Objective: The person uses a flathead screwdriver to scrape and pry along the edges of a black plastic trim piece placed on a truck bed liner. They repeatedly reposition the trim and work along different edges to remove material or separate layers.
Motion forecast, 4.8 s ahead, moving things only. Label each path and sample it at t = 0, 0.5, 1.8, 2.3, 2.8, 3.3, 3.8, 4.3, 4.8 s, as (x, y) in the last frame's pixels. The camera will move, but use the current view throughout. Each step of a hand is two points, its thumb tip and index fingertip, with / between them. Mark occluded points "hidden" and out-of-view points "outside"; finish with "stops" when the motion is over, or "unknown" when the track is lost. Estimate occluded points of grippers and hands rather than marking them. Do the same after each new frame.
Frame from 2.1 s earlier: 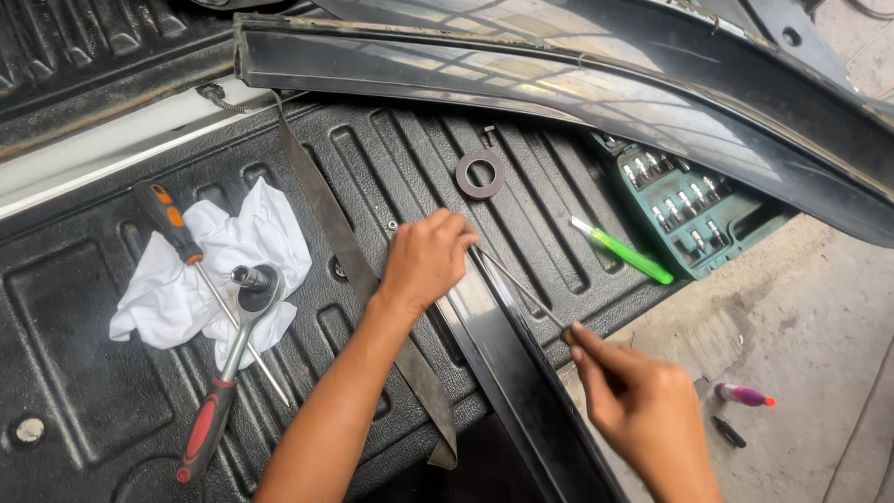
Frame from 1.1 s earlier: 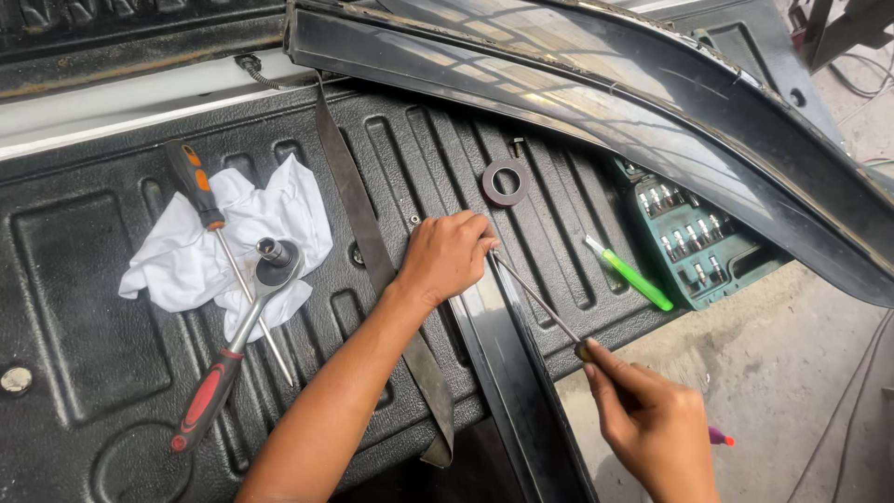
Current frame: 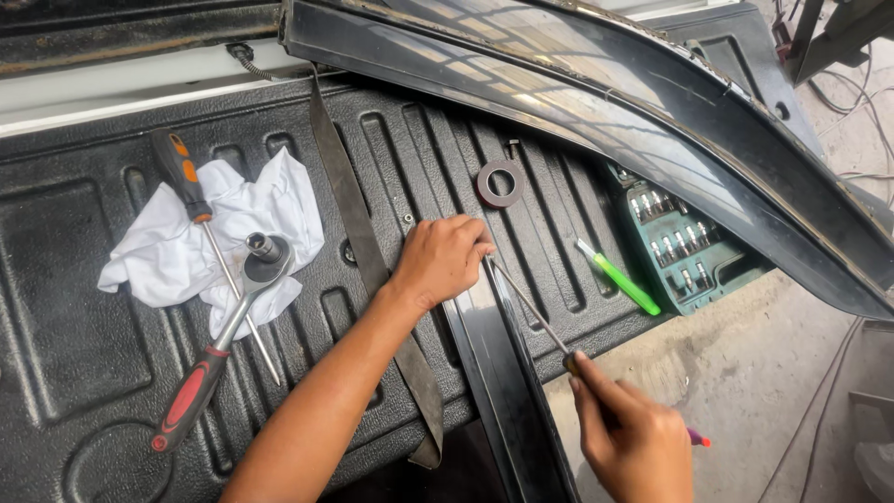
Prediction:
flathead screwdriver with yellow and black handle: (564, 351) (574, 345) (579, 287) (577, 299) (573, 289) (602, 342) (541, 363) (549, 323) (525, 275)
long black plastic trim piece: (508, 391) (517, 389) (517, 355) (513, 360) (510, 347) (497, 328) (492, 341) (486, 334) (473, 301)
left hand: (489, 243)/(481, 245) (497, 243)/(488, 242) (500, 204)/(486, 206) (498, 207)/(484, 208) (494, 197)/(478, 198) (479, 158)/(474, 162) (483, 190)/(462, 191) (470, 171)/(474, 141) (464, 156)/(463, 139)
right hand: (579, 385)/(577, 356) (588, 375)/(590, 349) (595, 318)/(593, 292) (590, 327)/(592, 305) (578, 315)/(581, 291) (603, 384)/(609, 362) (555, 412)/(549, 388) (557, 368)/(571, 332) (529, 312)/(537, 275)

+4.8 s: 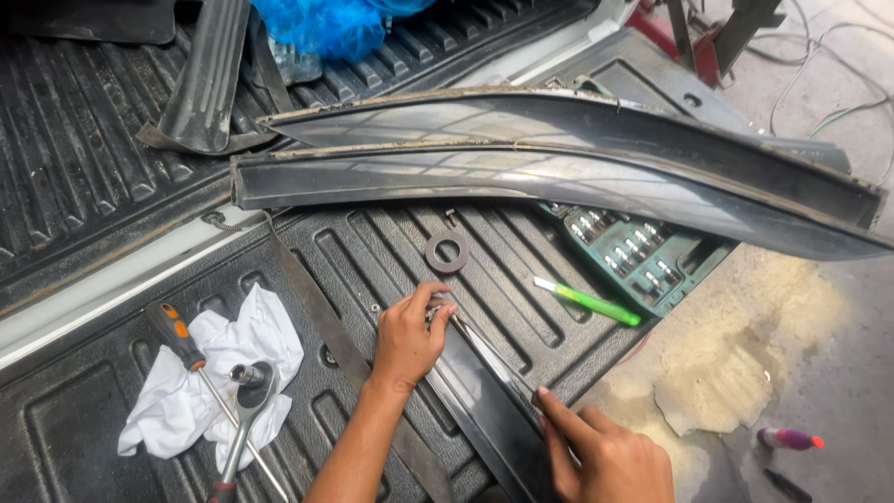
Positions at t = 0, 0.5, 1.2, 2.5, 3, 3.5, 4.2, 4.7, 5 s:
flathead screwdriver with yellow and black handle: (531, 393) (527, 375) (550, 373) (532, 355) (540, 363) (554, 367) (574, 373) (571, 381) (570, 379)
long black plastic trim piece: (496, 426) (488, 398) (491, 390) (490, 391) (494, 398) (494, 402) (509, 408) (513, 416) (512, 415)
left hand: (451, 303)/(446, 289) (450, 293)/(448, 285) (452, 288)/(450, 287) (451, 278)/(446, 278) (451, 287)/(449, 287) (450, 285)/(448, 283) (462, 287)/(472, 283) (475, 303)/(473, 293) (469, 293)/(464, 294)
right hand: (545, 426)/(541, 390) (547, 407)/(545, 375) (567, 404)/(561, 370) (552, 386)/(545, 351) (553, 392)/(548, 358) (569, 399)/(564, 366) (574, 422)/(591, 381) (577, 426)/(586, 387) (576, 426)/(584, 386)

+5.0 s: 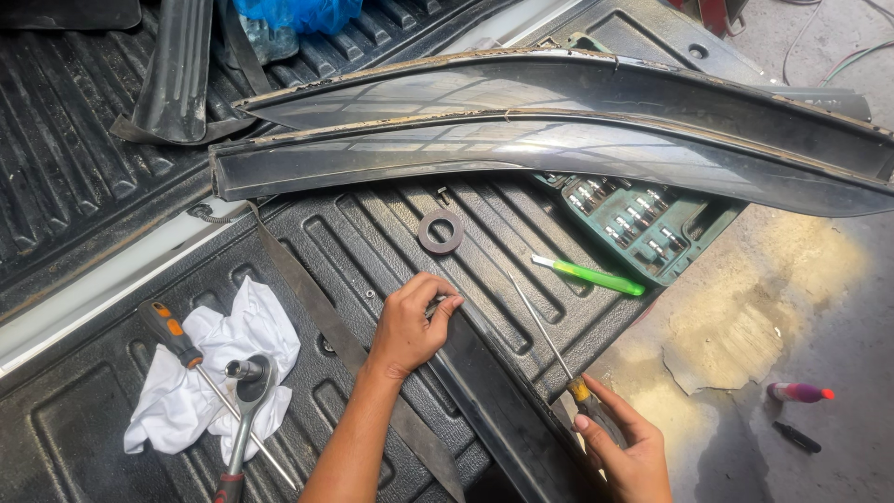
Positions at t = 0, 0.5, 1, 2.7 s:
long black plastic trim piece: (510, 416) (514, 417) (517, 418) outside
left hand: (460, 296)/(455, 297) (430, 273)/(438, 295) (425, 270)/(436, 297) (756, 474)/(747, 451)
right hand: (576, 422)/(583, 381) (572, 418)/(592, 374) (558, 430)/(581, 382) (854, 465)/outside

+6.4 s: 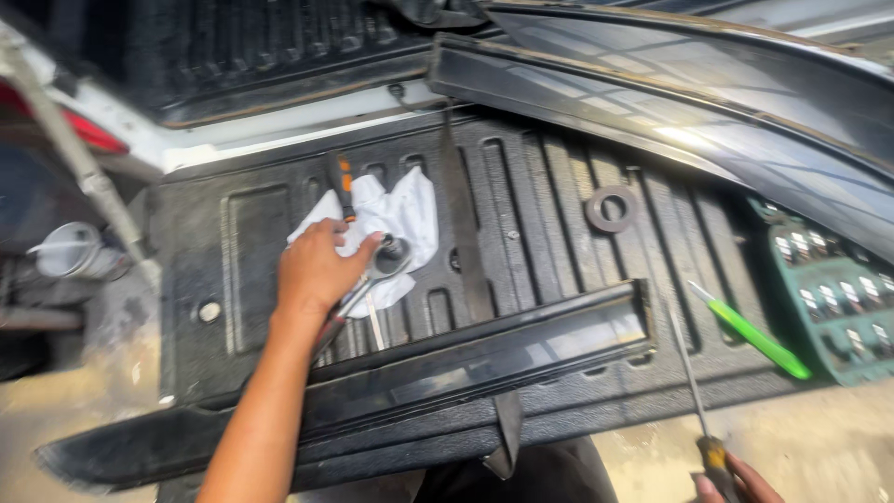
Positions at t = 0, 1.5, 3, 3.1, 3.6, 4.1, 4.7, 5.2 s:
flathead screwdriver with yellow and black handle: (701, 416) (654, 475) (656, 471) (655, 463) (644, 443) (663, 449) (700, 452) (700, 446)
long black plastic trim piece: (370, 391) (433, 368) (401, 359) stops
left hand: (374, 241)/(342, 233) (631, 351)/(610, 276) (630, 338)/(613, 263) (631, 339)/(615, 265) (634, 335)/(613, 261) (631, 333)/(610, 259) stops
right hand: (707, 473)/(730, 451) outside outside/(670, 496) outside/(675, 498) (632, 485)/(656, 464) (660, 501)/(678, 472) outside/(722, 470) (715, 501)/(730, 466)

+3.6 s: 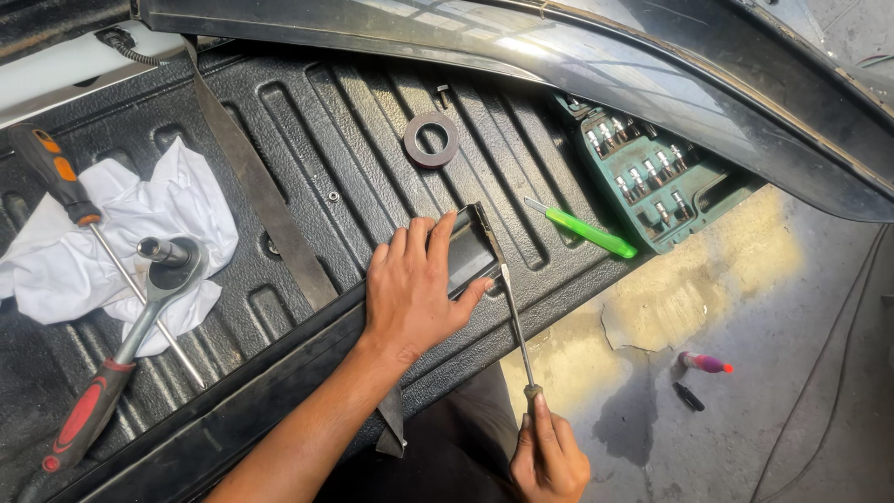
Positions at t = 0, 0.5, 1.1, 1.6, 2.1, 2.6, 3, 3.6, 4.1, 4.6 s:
flathead screwdriver with yellow and black handle: (528, 373) (543, 373) (573, 364) (573, 355) (571, 362) (581, 342) (596, 333) (577, 380) (578, 412) (575, 408)
long black plastic trim piece: (251, 402) (252, 402) (247, 398) (250, 400) (255, 397) (249, 387) (250, 381) (263, 382) (261, 381) (273, 379)
left hand: (487, 282)/(445, 212) (483, 282)/(441, 211) (481, 284)/(442, 210) (480, 279)/(441, 206) (493, 273)/(448, 191) (491, 270)/(452, 189) (486, 264)/(449, 185) (486, 266)/(449, 189) (483, 266)/(447, 193) (476, 261)/(445, 191)
right hand: (528, 414)/(541, 390) (552, 420)/(559, 391) (594, 409)/(591, 375) (594, 398)/(598, 365) (589, 395)/(590, 365) (607, 386)/(592, 344) (628, 367)/(610, 332) (603, 415)/(596, 385) (601, 445)/(592, 420) (588, 434)/(583, 407)

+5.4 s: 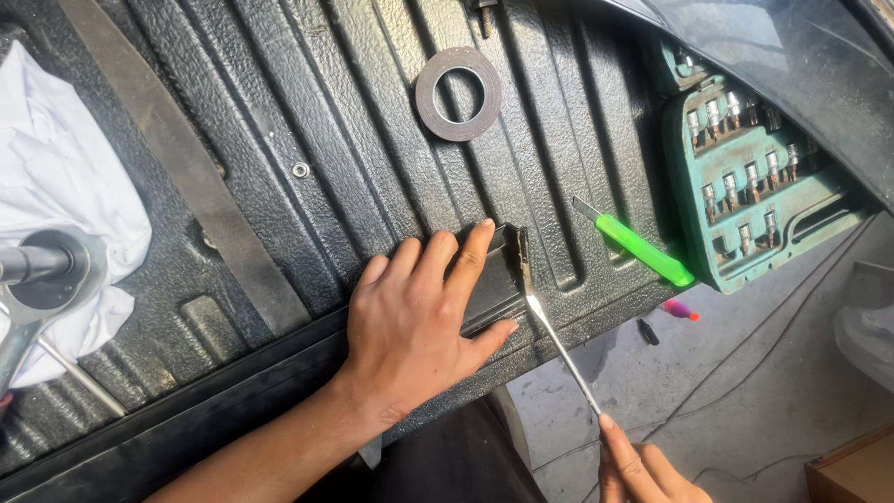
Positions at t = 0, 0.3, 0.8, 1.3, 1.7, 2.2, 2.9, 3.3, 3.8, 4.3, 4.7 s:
flathead screwdriver with yellow and black handle: (592, 402) (572, 385) (651, 408) (585, 429) (595, 430) (597, 435) (612, 422) (606, 368) (599, 342) (613, 307) (625, 302)
long black plastic trim piece: (223, 416) (229, 405) (232, 409) (251, 411) (259, 403) (277, 378) (253, 399) (240, 466) (222, 482) (218, 492) (256, 488)
left hand: (510, 328)/(484, 223) (514, 318)/(484, 212) (531, 346)/(507, 237) (532, 353)/(509, 244) (535, 352)/(512, 243) (533, 337)/(513, 229) (536, 353)/(515, 240) (543, 351)/(562, 281) (562, 355)/(572, 307) (586, 338)/(571, 293) (594, 333)/(558, 290)
right hand: (616, 447)/(614, 423) (584, 416)/(585, 396) (636, 456)/(641, 430) (595, 471)/(599, 440) (610, 476)/(613, 443) (613, 472)/(613, 447) (620, 461)/(635, 428) (578, 400)/(585, 395) (572, 377)/(576, 366) (587, 347)/(592, 335) (603, 341)/(606, 328)

